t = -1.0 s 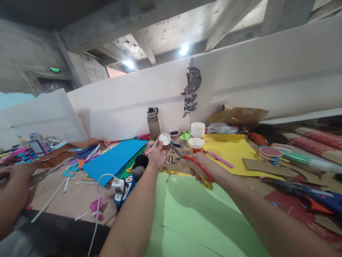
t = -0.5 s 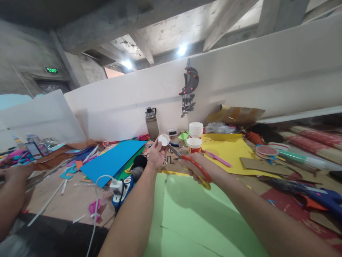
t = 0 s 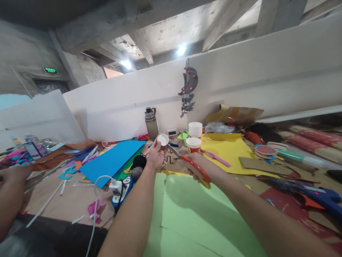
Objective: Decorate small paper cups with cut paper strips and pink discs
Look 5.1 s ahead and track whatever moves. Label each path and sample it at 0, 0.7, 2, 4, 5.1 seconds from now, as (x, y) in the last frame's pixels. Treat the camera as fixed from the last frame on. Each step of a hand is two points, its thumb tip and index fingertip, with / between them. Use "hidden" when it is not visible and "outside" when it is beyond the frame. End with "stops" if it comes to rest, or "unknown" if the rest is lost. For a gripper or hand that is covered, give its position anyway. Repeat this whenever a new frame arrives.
red and yellow handled scissors: (189, 162) (189, 162) (184, 165) (183, 168) (186, 161)
right hand: (175, 161)/(179, 166) (176, 161)/(180, 167) (178, 164)/(177, 163) (175, 164)/(175, 166) (187, 160)/(185, 157)

